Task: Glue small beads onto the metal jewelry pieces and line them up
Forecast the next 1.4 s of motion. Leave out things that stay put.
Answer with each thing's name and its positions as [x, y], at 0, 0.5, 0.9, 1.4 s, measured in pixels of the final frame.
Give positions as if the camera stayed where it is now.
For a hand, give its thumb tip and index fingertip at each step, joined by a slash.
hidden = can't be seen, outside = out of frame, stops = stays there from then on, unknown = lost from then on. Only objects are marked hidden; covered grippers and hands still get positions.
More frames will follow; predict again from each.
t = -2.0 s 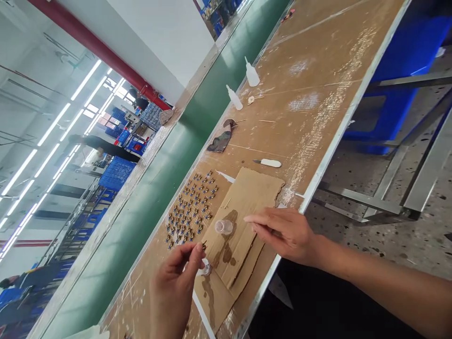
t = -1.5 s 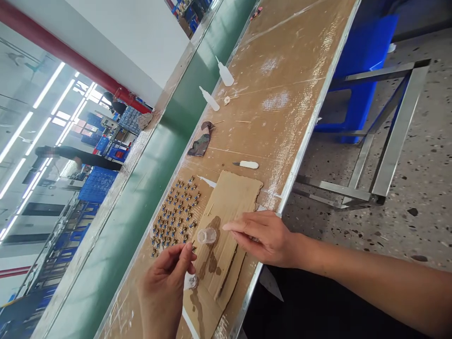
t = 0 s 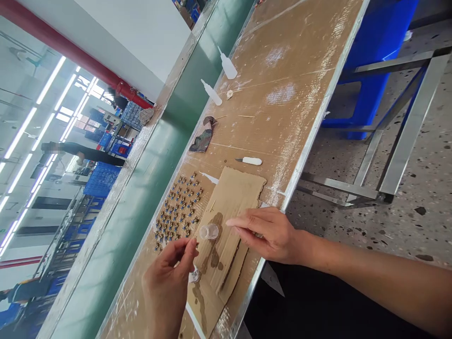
small metal jewelry piece: [196, 242] outside outside outside
left hand: [195, 240]/[193, 247] outside outside outside

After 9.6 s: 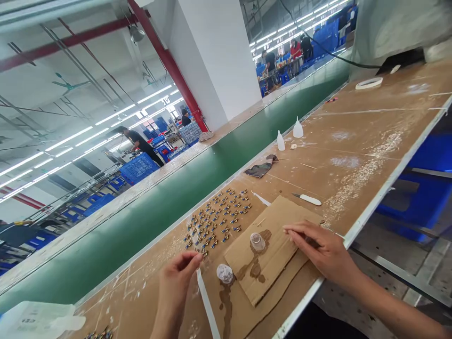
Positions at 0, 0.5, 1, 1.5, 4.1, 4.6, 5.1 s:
small metal jewelry piece: [204, 254] [245, 219] hidden hidden hidden hidden hidden
small dark bead: hidden hidden hidden [167, 310] hidden hidden outside
left hand: [202, 252]/[200, 257] [246, 213]/[241, 218] [165, 296]/[168, 301] [167, 312]/[173, 310] outside outside outside
right hand: [292, 232]/[285, 231] [291, 232]/[282, 231] [294, 243]/[287, 235] [293, 243]/[287, 233] unknown

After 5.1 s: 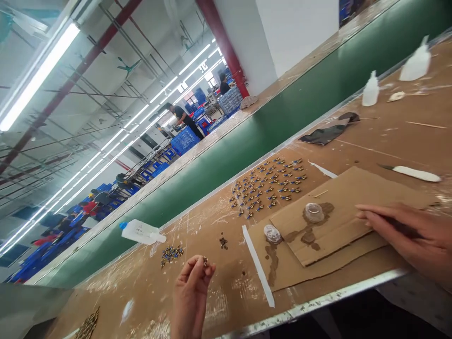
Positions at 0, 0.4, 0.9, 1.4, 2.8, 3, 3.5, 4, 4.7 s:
small metal jewelry piece: [206, 263] [254, 240] [267, 225] [289, 208] [300, 196] [304, 201] [329, 198] [330, 198] [285, 213]
left hand: [200, 261]/[202, 262] [254, 240]/[246, 239] [269, 228]/[255, 222] [295, 211]/[277, 206] [307, 196]/[291, 196] [312, 200]/[293, 198] [332, 198]/[322, 201] [331, 197]/[325, 202] [286, 213]/[274, 214]
right hand: [368, 217]/[359, 210] [383, 209]/[367, 204] [394, 206]/[376, 200] [392, 206]/[380, 196] [408, 201]/[388, 195] [407, 201]/[385, 195] [415, 200]/[389, 196] [420, 199]/[391, 196] [410, 203]/[392, 196]

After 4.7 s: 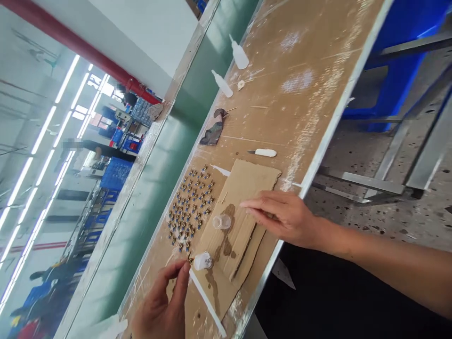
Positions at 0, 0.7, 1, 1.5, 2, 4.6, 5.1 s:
small metal jewelry piece: [190, 261] [195, 325] [195, 323] [196, 322] [198, 320] outside outside
left hand: [186, 267]/[183, 267] [194, 333]/[195, 333] [195, 331]/[195, 333] [200, 327]/[193, 332] [198, 321]/[198, 326] unknown
right hand: [252, 211]/[242, 209] [249, 217]/[241, 215] [249, 216]/[242, 214] [249, 216]/[242, 213] [251, 216]/[243, 214] outside outside

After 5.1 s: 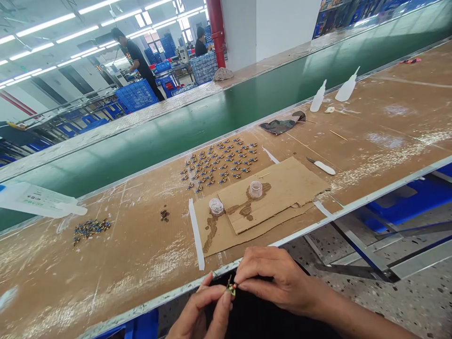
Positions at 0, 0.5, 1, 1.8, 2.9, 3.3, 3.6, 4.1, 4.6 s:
small metal jewelry piece: [232, 288] [190, 242] [175, 172] hidden hidden hidden hidden hidden hidden
small dark bead: hidden hidden hidden [158, 214] [179, 242] [176, 243] [179, 244] stops
right hand: [242, 289]/[236, 288] [269, 238]/[260, 235] [282, 202]/[273, 198] [281, 211]/[276, 201] [283, 207]/[276, 200] [281, 206]/[275, 201] [280, 208]/[274, 202] stops

